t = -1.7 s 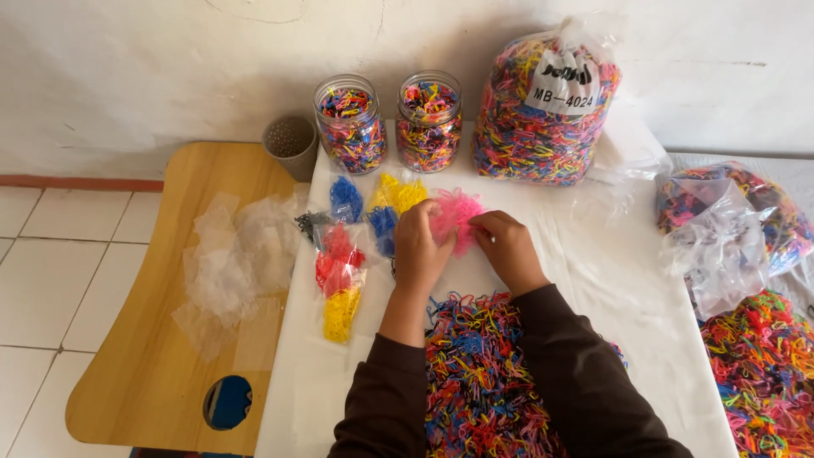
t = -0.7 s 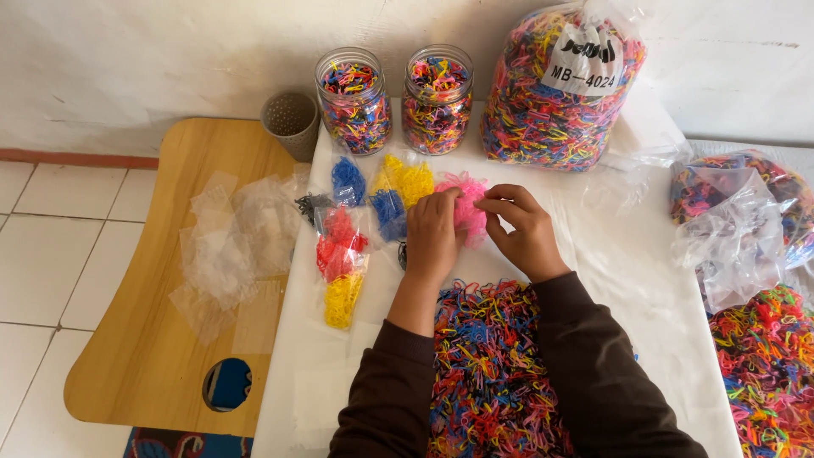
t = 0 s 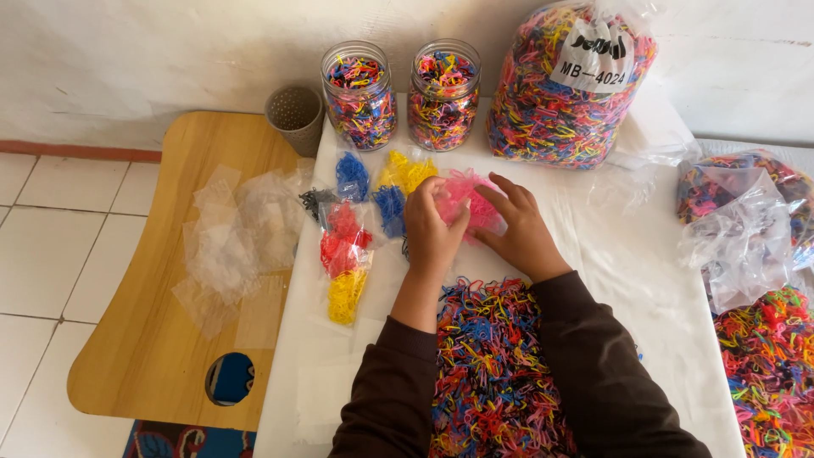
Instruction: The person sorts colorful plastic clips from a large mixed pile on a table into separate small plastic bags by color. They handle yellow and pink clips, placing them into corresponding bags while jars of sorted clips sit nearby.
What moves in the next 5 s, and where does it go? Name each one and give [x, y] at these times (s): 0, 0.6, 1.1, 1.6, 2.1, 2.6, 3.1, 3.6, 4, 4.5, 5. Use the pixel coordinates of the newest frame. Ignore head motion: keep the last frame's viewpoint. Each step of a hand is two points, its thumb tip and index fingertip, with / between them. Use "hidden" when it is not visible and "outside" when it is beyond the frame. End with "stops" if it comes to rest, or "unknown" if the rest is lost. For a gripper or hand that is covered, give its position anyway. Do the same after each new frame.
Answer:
left hand: [467, 203]/[444, 178] [472, 220]/[459, 184] [469, 222]/[461, 190] [467, 222]/[461, 189] [471, 224]/[461, 189] [470, 218]/[456, 185] [462, 201]/[440, 177] [460, 211]/[444, 182] [464, 215]/[448, 185] [460, 212]/[443, 187] [461, 217]/[453, 190]
right hand: [473, 227]/[477, 187] [492, 208]/[488, 203] [490, 203]/[481, 196] [489, 203]/[505, 192] [490, 200]/[488, 193] [486, 203]/[486, 201] [461, 230]/[467, 193] [479, 218]/[477, 204] [505, 195]/[501, 189] [495, 200]/[488, 196] [500, 198]/[487, 196]

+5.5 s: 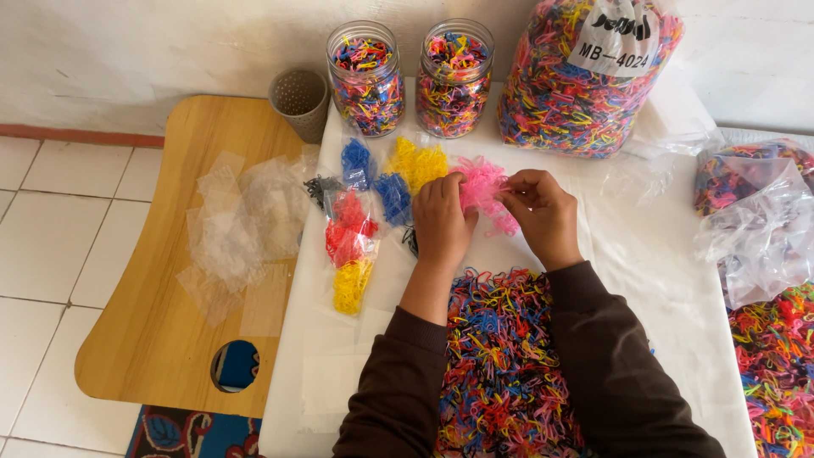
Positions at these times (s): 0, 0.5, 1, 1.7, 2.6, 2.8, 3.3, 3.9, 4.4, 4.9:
small clear bag of pink clips: [469, 193] [469, 193] [469, 192] [444, 189] [459, 193] [462, 193] stops
left hand: [472, 208]/[464, 180] [475, 206]/[462, 179] [477, 206]/[461, 178] [460, 181]/[435, 170] [469, 200]/[450, 179] [470, 205]/[451, 179] [470, 208]/[456, 180] stops
right hand: [501, 196]/[513, 183] [517, 186]/[514, 175] [504, 193]/[503, 197] [495, 199]/[501, 214] [500, 201]/[491, 197] [512, 187]/[508, 179] [511, 184]/[503, 178] [512, 183]/[527, 174] [510, 194]/[504, 179] [496, 195]/[499, 197]

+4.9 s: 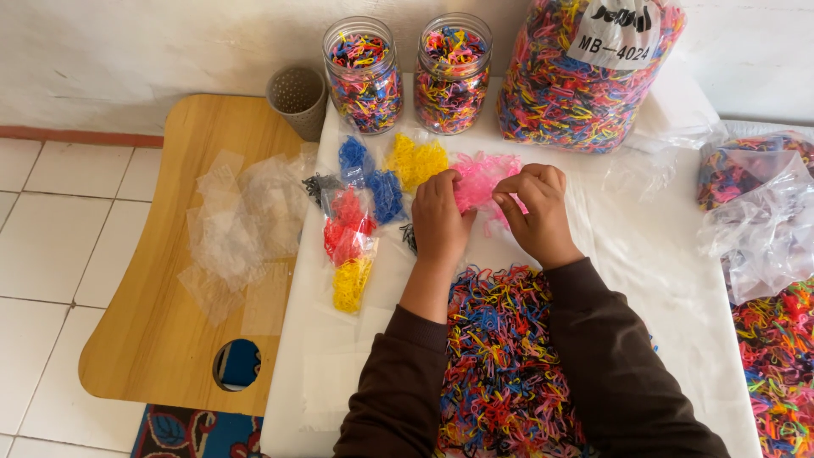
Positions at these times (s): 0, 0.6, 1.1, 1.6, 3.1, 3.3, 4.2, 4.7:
bunch of loose pink clips: [491, 181] [496, 184] [488, 188] [497, 192] [488, 181] [488, 182] [492, 186] [500, 195]
right hand: [495, 191]/[499, 194] [512, 185]/[526, 226] [468, 222]/[472, 179] [508, 186]/[531, 191] [523, 188]/[500, 188] [526, 188]/[502, 191] [500, 189]/[506, 173] [552, 162]/[531, 208]

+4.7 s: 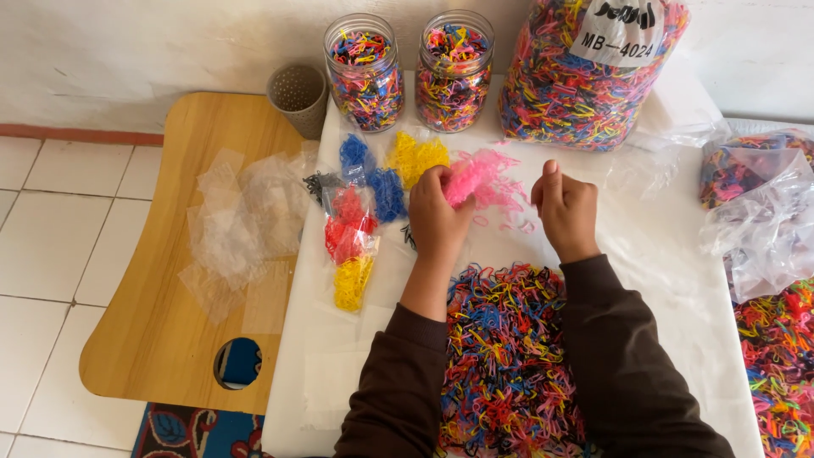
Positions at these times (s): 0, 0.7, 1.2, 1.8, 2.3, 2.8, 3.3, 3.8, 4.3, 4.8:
small clear bag of pink clips: [460, 184] [450, 182] [456, 184] [461, 188] [462, 189] [463, 190] [466, 194] [485, 210] [535, 287] [566, 344]
bunch of loose pink clips: [501, 193] [486, 177] [483, 174] [488, 179] [488, 184] [489, 183] [486, 184] [518, 259] stops
left hand: [471, 197]/[448, 173] [456, 193]/[435, 172] [462, 193]/[440, 172] [466, 202]/[448, 177] [467, 207]/[452, 180] [468, 207]/[454, 181] [476, 205]/[457, 179] [466, 193]/[474, 168] [530, 240]/[507, 165] [550, 254]/[530, 210]
right hand: [553, 160]/[532, 207] [472, 215]/[466, 194] [473, 208]/[472, 192] [504, 203]/[495, 200] [511, 180]/[502, 178] [511, 180]/[514, 171] [493, 186]/[492, 183] [513, 167]/[512, 170] [543, 195]/[534, 194] [534, 218]/[532, 214]

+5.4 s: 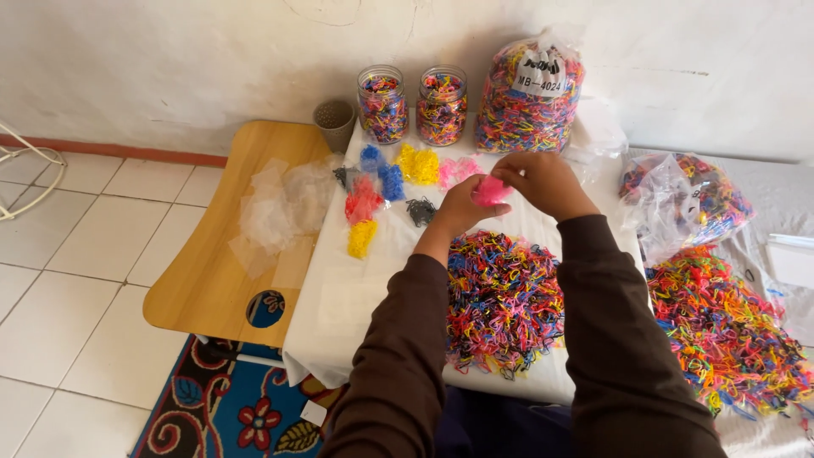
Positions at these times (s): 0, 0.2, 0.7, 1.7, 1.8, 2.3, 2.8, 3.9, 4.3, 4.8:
small clear bag of pink clips: [490, 191] [489, 193] [380, 176] [398, 213] stops
small empty clear bag: hidden hidden hidden hidden hidden hidden hidden [407, 235] [482, 208] [505, 186]
left hand: [512, 210]/[496, 186] [508, 209]/[497, 188] [404, 182]/[381, 167] [395, 192]/[373, 178] [398, 191]/[374, 171] [441, 233]/[435, 230] [392, 269]/[397, 253] [418, 220]/[418, 216] [479, 197]/[477, 189] [494, 167]/[486, 164]
right hand: [496, 172]/[496, 172] [484, 177]/[484, 177] [488, 169]/[488, 162] [549, 201]/[545, 202] [549, 200]/[545, 202] [536, 210]/[537, 213] [551, 210]/[548, 214] [544, 210]/[542, 215] [500, 212]/[499, 211] [503, 220]/[503, 219]

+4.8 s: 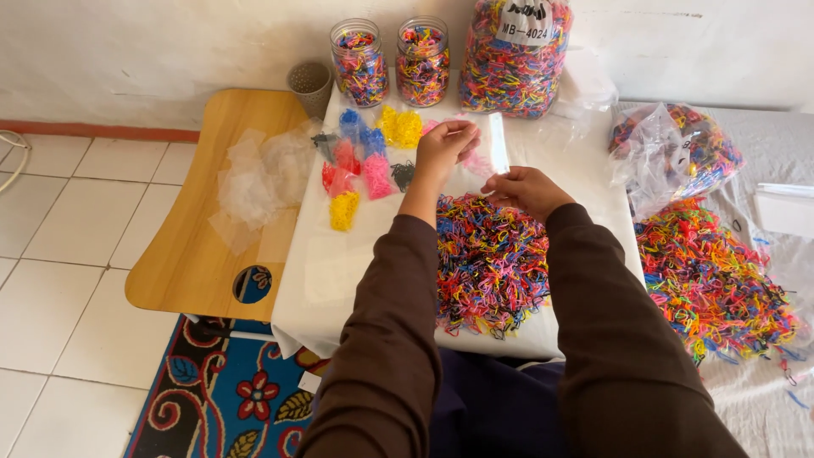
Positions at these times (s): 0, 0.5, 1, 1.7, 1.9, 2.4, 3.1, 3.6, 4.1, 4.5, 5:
bunch of loose pink clips: [472, 158] [472, 158] [472, 158] [472, 158] [472, 158] [472, 158] [472, 158] [472, 158] [394, 74] [397, 78] [431, 89]
small empty clear bag: [490, 146] [485, 156] [482, 157] [491, 153] [489, 153] [487, 160] [487, 149] [396, 121] [397, 120] [396, 123] [430, 142]
left hand: [478, 126]/[470, 123] [494, 142]/[476, 137] [490, 136]/[480, 141] [488, 162]/[481, 162] [483, 158]/[474, 156] [489, 170]/[479, 158] [489, 171]/[494, 135] [405, 127]/[383, 110] [410, 127]/[391, 111] [406, 133]/[391, 117] [438, 148]/[428, 125]
right hand: [488, 182]/[489, 182] [494, 148]/[497, 141] [486, 152]/[491, 143] [503, 140]/[504, 132] [500, 143]/[504, 138] [503, 153]/[502, 157] [496, 140]/[490, 137] [488, 178]/[503, 144] [421, 164]/[430, 122] [423, 153]/[420, 138] [463, 170]/[457, 138]

